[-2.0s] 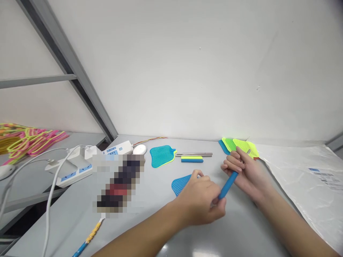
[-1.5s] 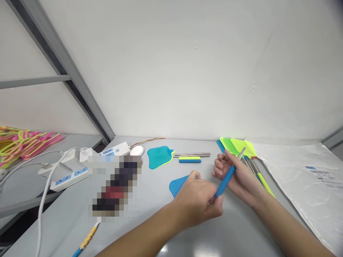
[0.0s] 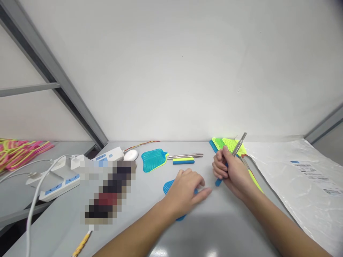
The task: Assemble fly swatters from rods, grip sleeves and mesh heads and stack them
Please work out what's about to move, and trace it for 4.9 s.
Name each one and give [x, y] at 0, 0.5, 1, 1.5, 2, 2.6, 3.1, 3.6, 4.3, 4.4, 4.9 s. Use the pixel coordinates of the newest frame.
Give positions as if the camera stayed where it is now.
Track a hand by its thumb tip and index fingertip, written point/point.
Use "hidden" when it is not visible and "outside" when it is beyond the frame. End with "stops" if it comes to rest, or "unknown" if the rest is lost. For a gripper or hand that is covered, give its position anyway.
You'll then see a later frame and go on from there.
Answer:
blue mesh swatter head: [170, 189] [184, 206] [183, 209] [182, 212] [179, 214] [168, 202] [172, 189] [172, 157] [165, 144] [164, 147] [155, 145]
telescopic metal rod with blue grip: [229, 162] [214, 167] [215, 169] [214, 170] [213, 173] [205, 179] [204, 176] [206, 167] [194, 191] [194, 193] [187, 182]
left hand: [209, 191]/[203, 190] [203, 191]/[193, 182] [203, 188]/[190, 180] [205, 192]/[189, 188] [205, 196]/[189, 190] [190, 169]/[184, 180] [178, 156]/[180, 163] [214, 198]/[208, 206] [172, 151]/[177, 155] [172, 152]/[177, 156] [164, 148]/[167, 151]
right hand: [224, 146]/[219, 160] [207, 167]/[215, 170] [206, 167]/[217, 170] [204, 168]/[216, 170] [204, 167]/[215, 171] [202, 181]/[208, 181] [201, 178]/[208, 182] [204, 167]/[211, 175] [189, 178]/[189, 194] [187, 179]/[186, 194] [185, 181]/[186, 194]

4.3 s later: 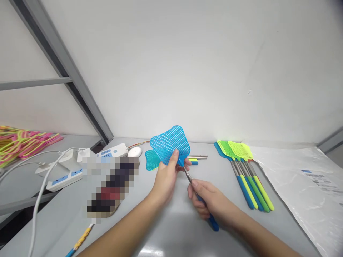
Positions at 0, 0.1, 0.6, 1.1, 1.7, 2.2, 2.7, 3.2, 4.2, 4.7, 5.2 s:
blue mesh swatter head: [170, 143] [169, 147] [160, 143] [162, 141] [168, 141] [169, 142] [170, 143] [169, 144] [157, 145] [159, 147] [162, 145]
telescopic metal rod with blue grip: [198, 194] [197, 196] [190, 184] [191, 183] [184, 187] [185, 188] [186, 189] [186, 189] [189, 186] [192, 185] [190, 189]
bunch of assembled green, yellow and blue fly swatters: [243, 169] [243, 169] [243, 169] [243, 169] [242, 166] [236, 166] [228, 166] [224, 159] [228, 170] stops
left hand: [177, 151]/[182, 155] [177, 152]/[181, 157] [168, 147]/[171, 151] [175, 149]/[179, 150] [176, 152]/[180, 158] [178, 152]/[181, 159] [178, 154]/[182, 161] [176, 154]/[184, 156] [167, 149]/[169, 155] [172, 151]/[174, 166] [178, 154]/[180, 171]
right hand: [193, 180]/[192, 197] [191, 181]/[189, 196] [189, 183]/[188, 196] [190, 181]/[188, 193] [235, 165]/[251, 168] [231, 166]/[239, 166] [219, 166]/[230, 167] [206, 173]/[211, 169] [188, 188]/[186, 194] [190, 187]/[189, 195] [189, 190]/[188, 200]

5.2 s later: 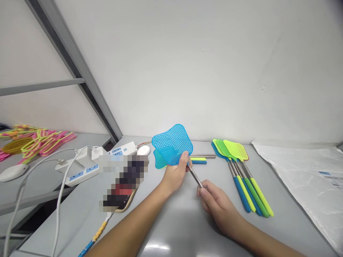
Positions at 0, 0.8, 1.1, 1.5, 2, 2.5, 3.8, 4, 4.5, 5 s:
blue mesh swatter head: [172, 143] [195, 140] [193, 141] [197, 145] [181, 135] [191, 138] [168, 123] [161, 120] [128, 112] [145, 105]
telescopic metal rod with blue grip: [202, 188] [216, 188] [213, 188] [216, 196] [210, 189] [215, 194] [208, 182] [205, 178] [190, 174] [202, 172]
left hand: [189, 152]/[191, 169] [207, 164]/[214, 169] [201, 160]/[208, 163] [207, 165]/[208, 168] [194, 153]/[196, 155] [207, 165]/[211, 169] [198, 157]/[203, 168] [193, 154]/[199, 165] [160, 136]/[166, 144] [202, 167]/[208, 179]
right hand: [201, 188]/[199, 198] [210, 171]/[201, 181] [209, 172]/[199, 180] [206, 173]/[207, 191] [201, 178]/[208, 194] [205, 174]/[204, 194] [203, 179]/[212, 199] [203, 180]/[213, 200] [201, 191]/[214, 207] [207, 183]/[220, 201]

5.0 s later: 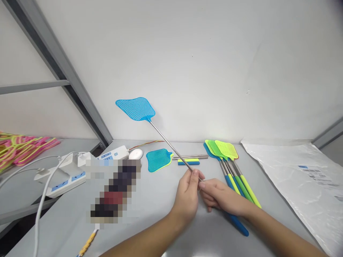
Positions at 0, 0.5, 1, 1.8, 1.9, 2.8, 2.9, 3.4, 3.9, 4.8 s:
blue mesh swatter head: [137, 109] [117, 90] [121, 99] [106, 108] [95, 114] [79, 117] [64, 123] [54, 132] [61, 135] hidden
telescopic metal rod with blue grip: [195, 173] [188, 165] [187, 167] [186, 164] [185, 164] [181, 157] [180, 159] [163, 157] [166, 156] [156, 152]
left hand: [195, 168]/[201, 179] [191, 163]/[198, 173] [190, 164]/[195, 171] [180, 154]/[186, 162] [181, 157]/[187, 164] [175, 150]/[181, 157] [181, 154]/[186, 160] [188, 158]/[194, 162] [186, 157]/[191, 158] [180, 152]/[186, 156]
right hand: [200, 184]/[213, 200] [200, 183]/[215, 199] [200, 183]/[207, 194] [208, 181]/[217, 191] [209, 180]/[215, 189] [221, 173]/[224, 181] [221, 172]/[220, 177] [221, 167]/[220, 172] [226, 165]/[225, 169] [242, 162]/[238, 166]

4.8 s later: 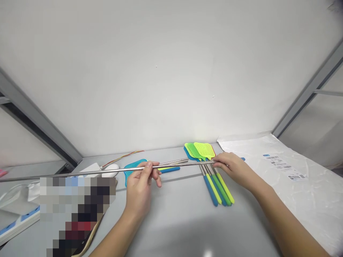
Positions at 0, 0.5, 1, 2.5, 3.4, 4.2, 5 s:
blue mesh swatter head: hidden hidden hidden outside outside [4, 187] outside
telescopic metal rod with blue grip: [129, 169] [128, 174] [123, 178] [124, 185] [133, 175] [137, 177] [145, 163]
left hand: [153, 165]/[160, 167] [163, 169]/[167, 168] [171, 172]/[173, 173] [186, 181]/[186, 178] [156, 165]/[154, 180] [125, 159]/[125, 176] [139, 149]/[139, 165]
right hand: [215, 164]/[214, 167] [214, 165]/[215, 167] [207, 171]/[213, 171] [196, 174]/[206, 182] [207, 166]/[217, 174] stops

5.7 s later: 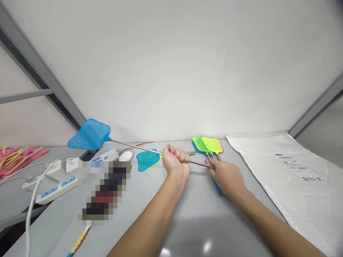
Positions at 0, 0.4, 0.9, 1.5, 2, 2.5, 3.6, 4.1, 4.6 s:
blue mesh swatter head: [90, 135] [100, 146] [88, 152] [94, 169] [100, 172] [123, 157] [139, 174] [140, 155] [136, 146]
telescopic metal rod with blue grip: [169, 156] [176, 156] [172, 159] [175, 168] [176, 171] [192, 159] [197, 170] [193, 163] [190, 162]
left hand: [171, 145]/[172, 157] [155, 142]/[151, 153] [162, 150]/[154, 162] [173, 159]/[168, 174] [179, 162]/[174, 177] [152, 149]/[149, 163] [161, 163]/[176, 165] [152, 157]/[161, 154] [125, 146]/[128, 146]
right hand: [208, 162]/[215, 170] [213, 162]/[219, 167] [214, 159]/[223, 166] [210, 161]/[219, 169] [206, 164]/[215, 172] [218, 156]/[226, 163] [205, 164]/[214, 172] [207, 166]/[208, 167] [201, 170]/[204, 171]

